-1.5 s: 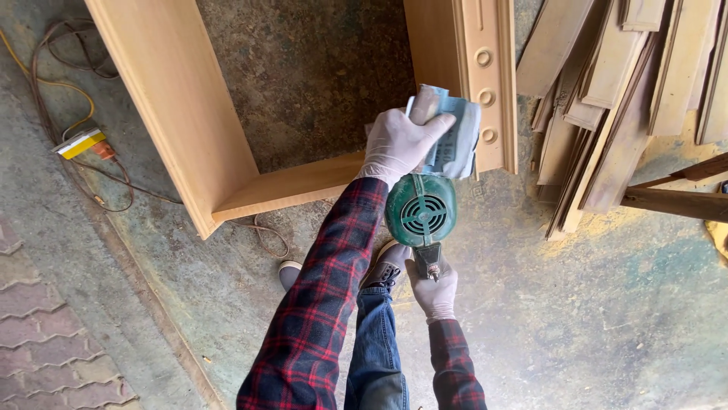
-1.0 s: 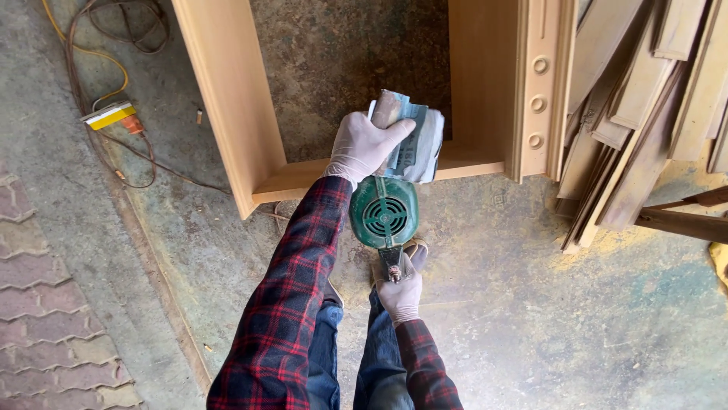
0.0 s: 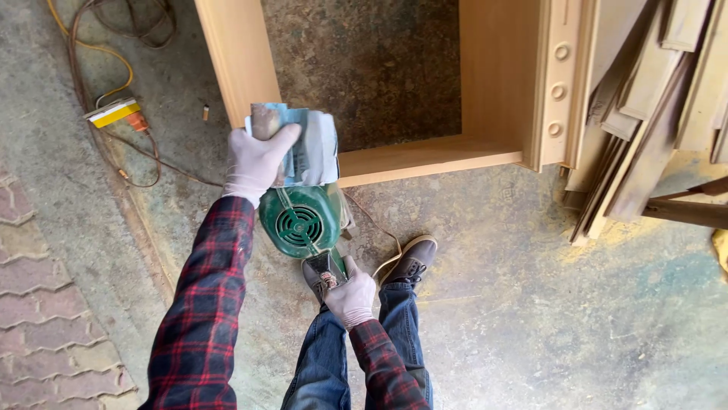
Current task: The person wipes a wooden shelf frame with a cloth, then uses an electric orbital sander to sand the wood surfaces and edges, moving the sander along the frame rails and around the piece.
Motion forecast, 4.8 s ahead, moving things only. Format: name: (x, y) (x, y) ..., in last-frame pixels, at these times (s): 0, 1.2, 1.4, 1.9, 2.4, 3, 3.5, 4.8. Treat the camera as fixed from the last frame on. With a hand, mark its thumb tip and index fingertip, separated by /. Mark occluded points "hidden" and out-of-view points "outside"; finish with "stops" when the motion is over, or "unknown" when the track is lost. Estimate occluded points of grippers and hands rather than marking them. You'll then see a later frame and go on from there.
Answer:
green electric sander with folded blue sandpaper: (298, 206) (517, 166) (525, 163) (495, 162) (439, 167) (362, 183) (308, 196) (391, 166)
left hand: (297, 128)/(289, 125) (563, 82)/(535, 99) (575, 77)/(548, 94) (542, 77)/(514, 92) (466, 81)/(444, 99) (374, 101)/(363, 108) (318, 118)/(301, 132) (404, 76)/(389, 95)
right hand: (318, 274)/(340, 265) (500, 240)/(509, 230) (505, 239)/(513, 228) (474, 238)/(485, 224) (431, 242)/(443, 236) (363, 255)/(377, 252) (307, 266)/(320, 257) (393, 240)/(412, 239)

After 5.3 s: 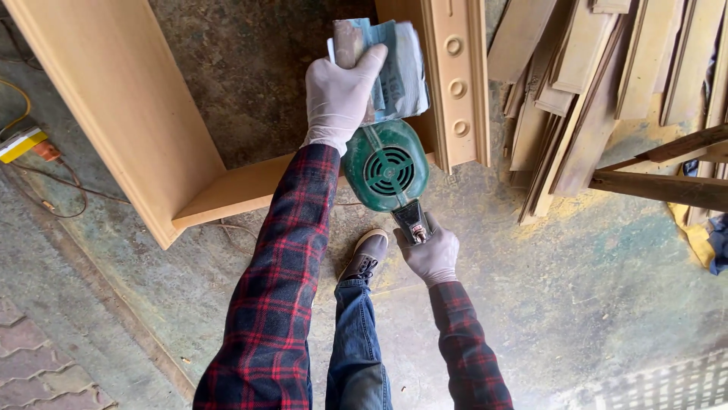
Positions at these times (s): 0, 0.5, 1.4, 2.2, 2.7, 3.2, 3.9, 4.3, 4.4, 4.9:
green electric sander with folded blue sandpaper: (384, 150) (417, 156) (293, 204) (198, 222) (178, 226) (252, 195) (398, 150) (406, 149) (396, 153) (318, 181)
left hand: (382, 50)/(375, 69) (431, 58)/(416, 79) (301, 133)/(295, 143) (194, 150)/(195, 157) (167, 152)/(164, 150) (245, 115)/(239, 118) (415, 56)/(403, 73) (424, 59)/(405, 75) (414, 62)/(393, 77) (326, 99)/(316, 106)
right hand: (396, 231)/(414, 226) (420, 231)/(432, 221) (294, 276)/(314, 259) (205, 289)/(224, 284) (207, 294)/(228, 278) (280, 276)/(292, 259) (401, 233)/(415, 225) (411, 232)/(425, 227) (403, 236)/(419, 228) (323, 261)/(343, 250)

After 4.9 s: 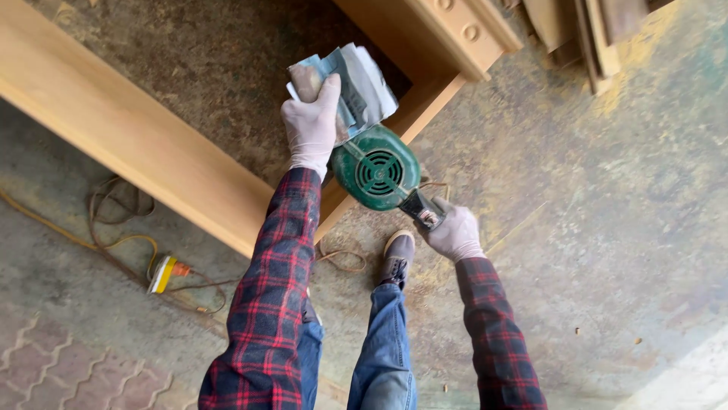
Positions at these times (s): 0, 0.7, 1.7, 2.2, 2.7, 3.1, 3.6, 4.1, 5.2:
green electric sander with folded blue sandpaper: (371, 155) (297, 232) (296, 260) (291, 249) (276, 237) (311, 199) (382, 126) (444, 71) (363, 170)
left hand: (336, 75)/(333, 92) (257, 170)/(259, 180) (260, 201)/(263, 210) (248, 190)/(251, 195) (232, 175)/(238, 180) (258, 134)/(265, 145) (337, 45)/(340, 65) outside/(403, 9) (323, 98)/(328, 112)
right hand: (416, 225)/(428, 207) (349, 289)/(360, 275) (334, 311)/(344, 299) (339, 303)/(348, 292) (337, 299)/(341, 281) (368, 259)/(383, 246) (433, 195)/(449, 184) (485, 150)/(491, 131) (410, 238)/(416, 221)

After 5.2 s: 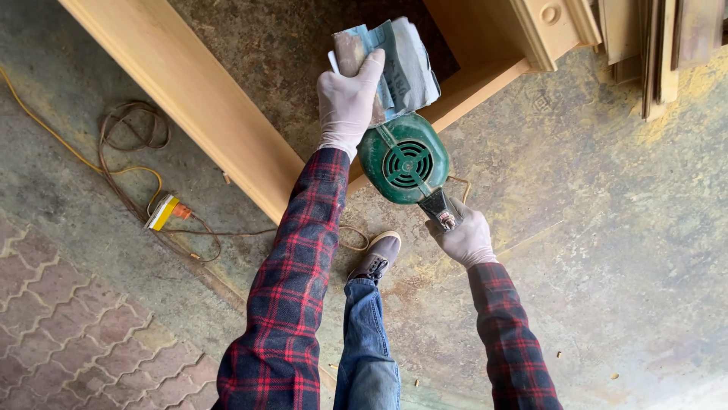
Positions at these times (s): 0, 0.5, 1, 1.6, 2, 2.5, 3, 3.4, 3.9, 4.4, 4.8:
green electric sander with folded blue sandpaper: (399, 142) (335, 188) (304, 203) (340, 176) (407, 135) (503, 104) (505, 84) (443, 100) (368, 161) (322, 202) (321, 202)
left hand: (379, 51)/(377, 71) (314, 106)/(312, 125) (278, 129)/(280, 141) (296, 104)/(294, 107) (378, 47)/(365, 65) outside/(494, 20) outside/(482, 6) (402, 15)/(381, 42) (321, 91)/(319, 109) (281, 136)/(284, 156) (286, 139)/(283, 144)
right hand: (429, 225)/(439, 209) (362, 259)/(376, 247) (338, 273)/(350, 259) (393, 242)/(402, 231) (456, 210)/(463, 197) (518, 191)/(530, 169) (536, 172)/(548, 153) (509, 175)/(513, 153) (434, 227)/(442, 203) (372, 264)/(383, 243) (377, 263)/(386, 247)

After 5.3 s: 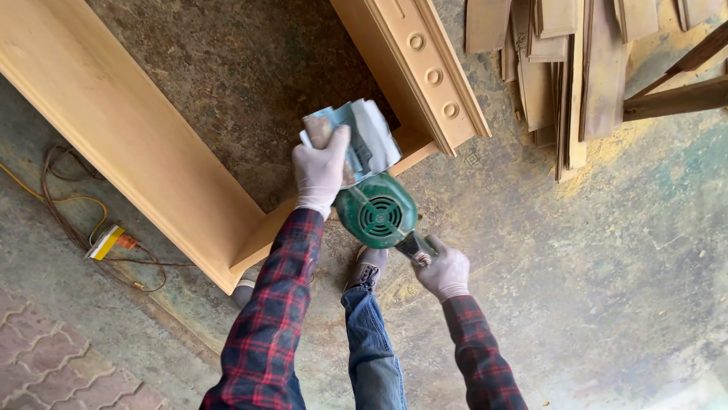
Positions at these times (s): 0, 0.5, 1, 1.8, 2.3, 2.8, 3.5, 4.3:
green electric sander with folded blue sandpaper: (372, 197) (417, 180) (315, 214) (261, 274) (283, 283) (264, 275) (270, 272) (260, 272)
left hand: (344, 130)/(344, 144) (392, 111)/(387, 126) (251, 187)/(256, 201) (233, 216)/(232, 225) (256, 226)/(254, 244) (232, 217)/(236, 227) (240, 214)/(243, 222) (233, 211)/(236, 227)
right hand: (414, 258)/(424, 243) (449, 238)/(462, 222) (409, 232)/(401, 220) (294, 330)/(303, 318) (296, 335)/(302, 333) (282, 331)/(286, 321) (306, 330)/(317, 317) (290, 333)/(302, 319)

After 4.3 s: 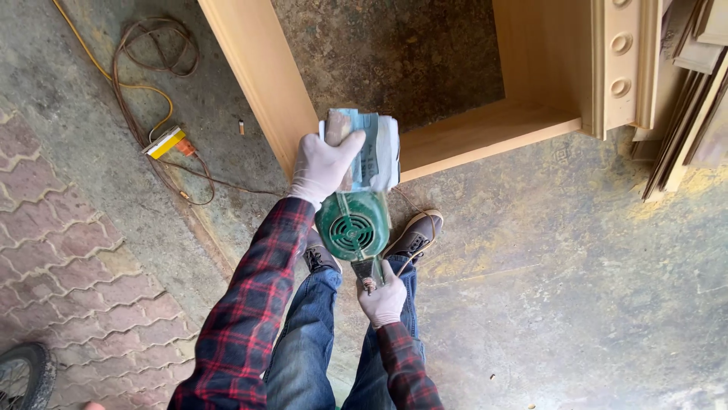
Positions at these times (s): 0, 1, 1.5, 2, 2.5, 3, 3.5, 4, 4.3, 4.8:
green electric sander with folded blue sandpaper: (355, 208) (533, 158) (567, 128) (507, 140) (418, 180) (354, 201) (381, 203) (499, 155) (553, 143) (569, 136)
left hand: (360, 135)/(350, 154) (559, 62)/(537, 86) (596, 25)/(572, 54) (528, 41)/(506, 71) (424, 97)/(408, 120) (357, 129)/(347, 140) (385, 130)/(369, 140) (517, 65)/(493, 85) (595, 41)/(565, 61) (621, 29)/(586, 52)
right hand: (361, 278)/(374, 267) (532, 231)/(546, 223) (574, 208)/(590, 196) (513, 219)/(527, 213) (424, 245)/(436, 242) (367, 268)/(379, 259) (402, 270)/(413, 258) (512, 234)/(523, 221) (546, 219)/(561, 210) (553, 218)/(567, 207)

